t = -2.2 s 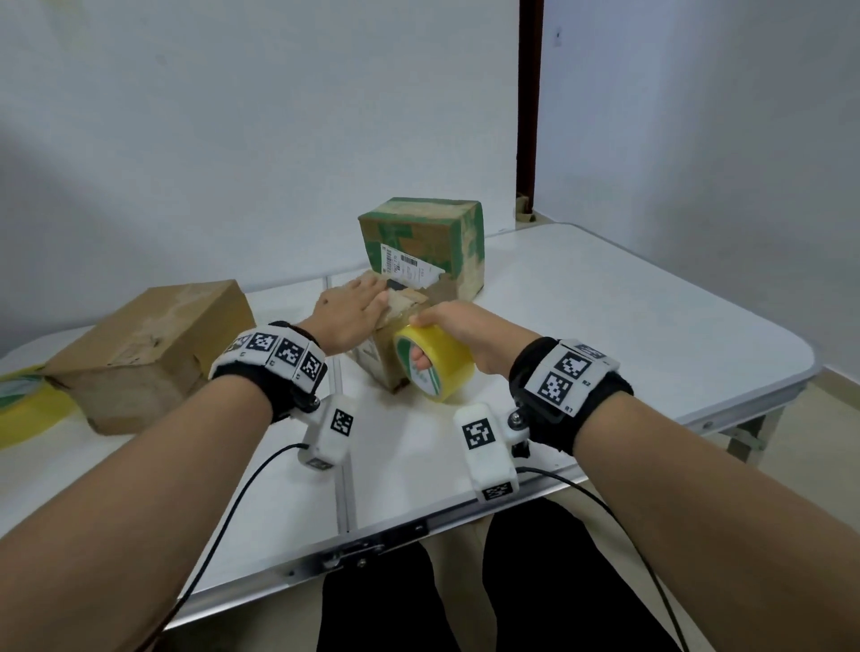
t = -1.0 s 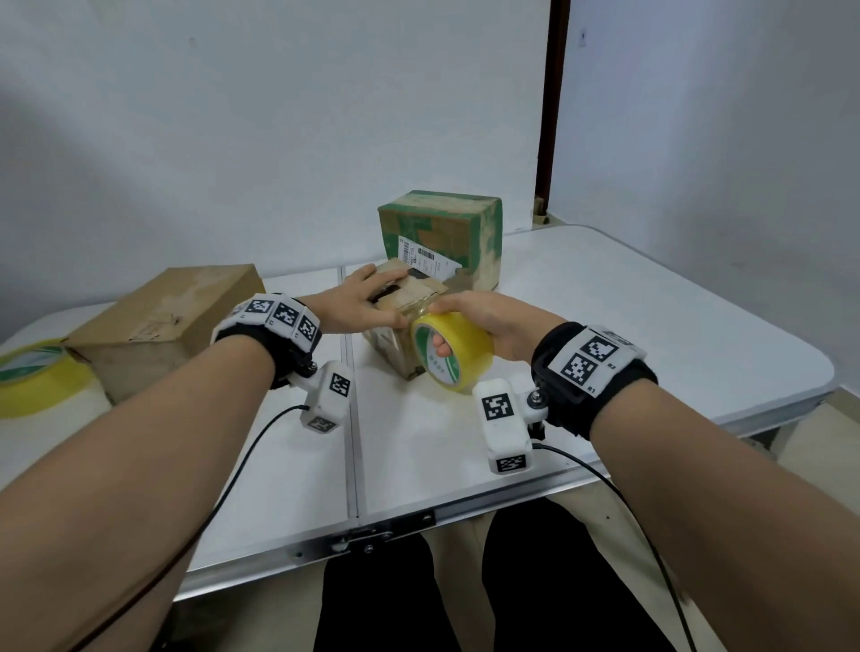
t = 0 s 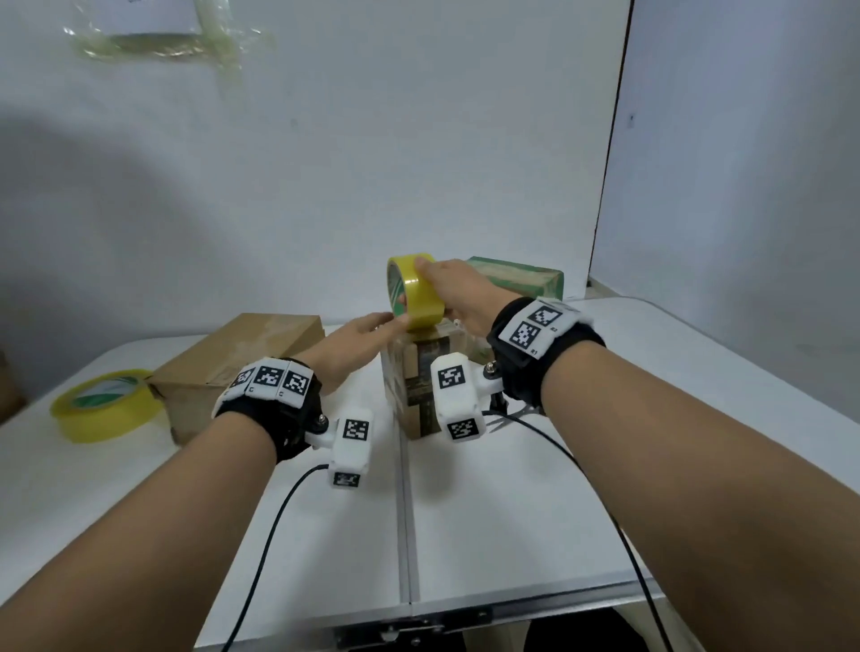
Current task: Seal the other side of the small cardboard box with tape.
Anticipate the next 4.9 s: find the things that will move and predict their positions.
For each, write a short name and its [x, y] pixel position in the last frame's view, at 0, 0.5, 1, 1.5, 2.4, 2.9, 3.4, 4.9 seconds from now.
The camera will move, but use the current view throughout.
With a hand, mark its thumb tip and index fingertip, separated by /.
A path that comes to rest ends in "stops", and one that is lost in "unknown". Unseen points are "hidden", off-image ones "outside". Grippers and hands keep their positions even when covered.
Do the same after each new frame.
yellow tape roll: [415, 290] [411, 294] [423, 300] [448, 343] [457, 400] [467, 402] [470, 401] [426, 303]
left hand: [411, 318]/[403, 318] [427, 359]/[380, 305] [430, 361]/[407, 330] [426, 355]/[409, 327] [435, 358]/[408, 334] [447, 364]/[434, 318] [441, 366]/[453, 328] [431, 352]/[426, 338]
right hand: [417, 259]/[409, 288] [410, 259]/[398, 297] [421, 253]/[425, 276] [442, 288]/[437, 313] [457, 355]/[444, 374] [462, 354]/[453, 375] [465, 354]/[456, 378] [434, 289]/[425, 300]

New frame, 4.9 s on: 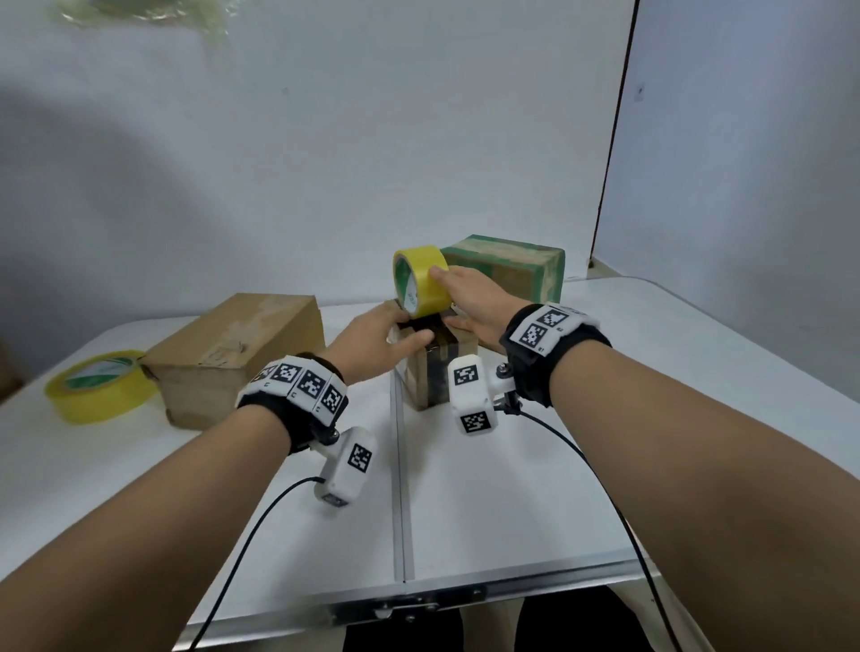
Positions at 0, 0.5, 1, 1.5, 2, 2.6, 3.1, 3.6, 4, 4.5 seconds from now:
yellow tape roll: [422, 281] [422, 283] [443, 302] [455, 331] [466, 371] [466, 392] [467, 400] [466, 398] [467, 401] [476, 390]
left hand: [427, 331]/[422, 317] [432, 355]/[415, 319] [438, 354]/[419, 319] [438, 353]/[416, 324] [434, 352]/[415, 323] [439, 354]/[414, 323] [413, 361]/[411, 326] [434, 309]/[432, 302] [463, 337]/[464, 322] [451, 329]/[459, 317]
right hand: [430, 267]/[421, 278] [426, 269]/[422, 281] [434, 264]/[436, 283] [438, 274]/[449, 300] [460, 322]/[459, 339] [457, 349]/[458, 366] [462, 358]/[460, 372] [459, 354]/[457, 361] [450, 355]/[451, 365] [473, 361]/[468, 366]

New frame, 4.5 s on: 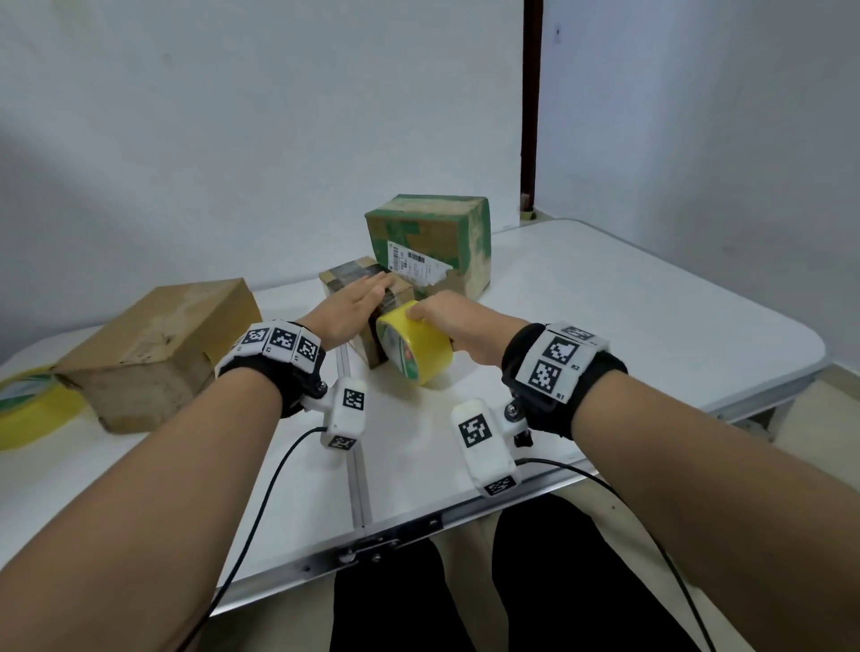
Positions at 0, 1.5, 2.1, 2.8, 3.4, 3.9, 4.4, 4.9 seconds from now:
yellow tape roll: [414, 343] [414, 353] [414, 353] [414, 353] [414, 353] [368, 355] [356, 359] [356, 362]
black-handled scissors: hidden [464, 337] [489, 337] [385, 264] [376, 264] [362, 279] [341, 277] [348, 278]
left hand: [383, 289]/[392, 277] [391, 319]/[391, 268] [394, 320]/[392, 268] [385, 309]/[393, 274] [378, 336]/[387, 318] [355, 326]/[385, 320] [365, 320]/[364, 321] [355, 319]/[364, 326]
right hand: [404, 314]/[402, 321] [478, 316]/[478, 318] [508, 341]/[504, 335] [410, 285]/[398, 252] [399, 284]/[395, 264] [384, 297]/[373, 270] [363, 305]/[354, 274] [372, 310]/[357, 267]

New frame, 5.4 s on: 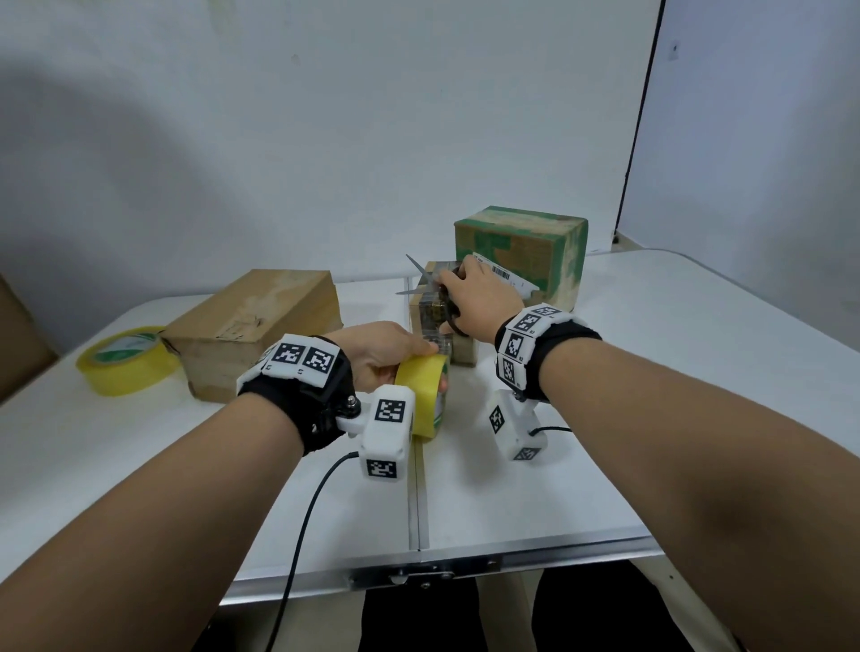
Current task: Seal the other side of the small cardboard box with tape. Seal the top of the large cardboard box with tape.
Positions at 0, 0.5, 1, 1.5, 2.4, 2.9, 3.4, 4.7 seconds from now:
yellow tape roll: [423, 394] [419, 389] [420, 387] [421, 389] [419, 389] [418, 387] [368, 356] [370, 340]
black-handled scissors: [437, 288] [444, 280] [503, 343] [503, 358] [479, 342] [487, 354] [532, 366] [485, 351]
left hand: [435, 349]/[435, 366] [442, 339]/[432, 355] [437, 341]/[424, 359] [439, 342]/[426, 359] [439, 341]/[423, 360] [433, 344]/[428, 356] [377, 327]/[383, 323] [389, 298]/[439, 280]
right hand: [443, 326]/[444, 280] [441, 316]/[442, 278] [490, 362]/[497, 369] [479, 370]/[491, 375] [463, 360]/[477, 365] [469, 375]/[481, 375] [540, 363]/[539, 355] [456, 338]/[432, 334]

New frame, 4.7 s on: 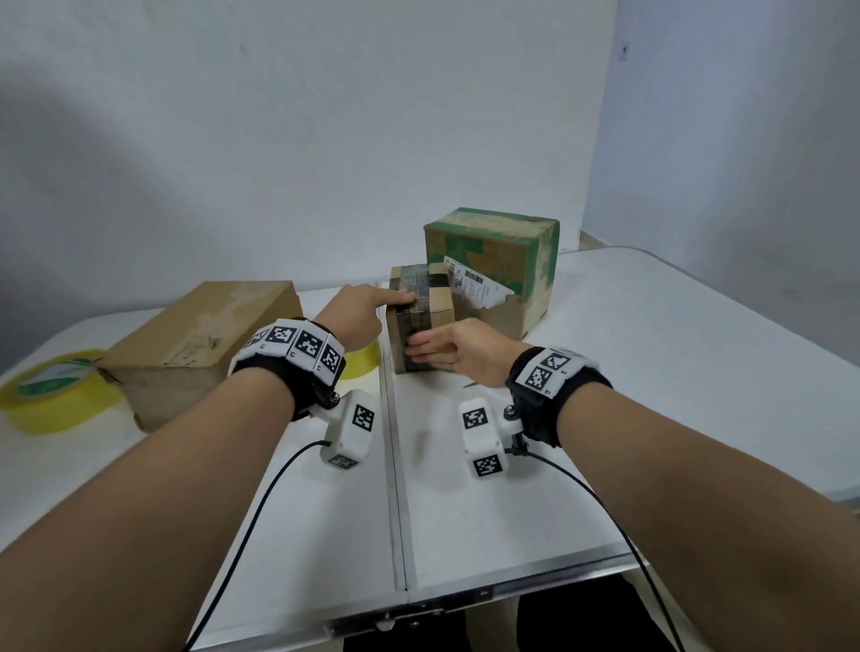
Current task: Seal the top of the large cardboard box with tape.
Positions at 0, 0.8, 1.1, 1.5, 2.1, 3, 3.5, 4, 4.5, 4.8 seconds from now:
small cardboard box with black tape: [421, 317] [408, 321] [399, 314] [399, 314] [399, 314] [399, 314] [399, 314] [404, 335] [391, 369] [431, 372]
yellow tape roll: [360, 358] [360, 358] [360, 358] [360, 358] [360, 358] [360, 358] [343, 347] [343, 315] [396, 285] [432, 284]
large plain brown cardboard box: [198, 350] [226, 344] [218, 360] [229, 365] [233, 377] [217, 390] [183, 373] [178, 397] [217, 394] [217, 394]
left hand: [360, 310]/[412, 288] [210, 318]/[217, 304] [184, 320]/[191, 333] [250, 338]/[231, 327] [277, 345]/[276, 328] [298, 368]/[305, 326] [282, 366]/[289, 320] [280, 375]/[294, 331] [333, 319]/[320, 278] [449, 338]/[415, 308]
right hand: [433, 349]/[407, 345] [413, 313]/[401, 317] [397, 310]/[385, 312] [345, 312]/[340, 307] [305, 332]/[323, 320] [312, 325]/[312, 327] [364, 349]/[356, 348] [377, 286]/[381, 304] [452, 280]/[465, 271] [482, 287]/[492, 282]

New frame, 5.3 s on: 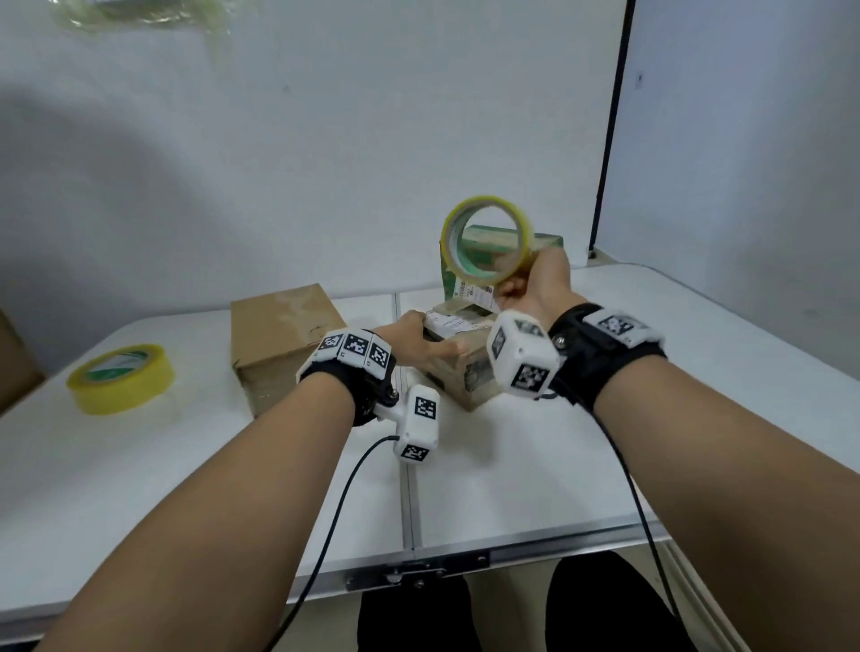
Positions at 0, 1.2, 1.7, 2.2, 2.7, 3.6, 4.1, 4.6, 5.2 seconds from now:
small cardboard box with black tape: [462, 352] [429, 341] stops
yellow tape roll: [486, 241] [428, 256] [404, 293] [374, 350] [375, 391] [369, 374] [366, 369] [365, 390] [355, 380]
left hand: [464, 347]/[433, 338] [391, 227]/[391, 230] [388, 236]/[384, 242] [290, 331]/[294, 320] [331, 335]/[340, 315] [370, 288]/[371, 316] [360, 297]/[360, 307] [323, 275]/[323, 287] [320, 298]/[320, 305]
right hand: [520, 275]/[516, 261] [489, 278]/[482, 272] [388, 255]/[392, 244] [383, 303]/[380, 307] [385, 342]/[382, 344] [378, 320]/[370, 328] [365, 312]/[365, 328] [363, 336]/[376, 365] [359, 339]/[360, 359]

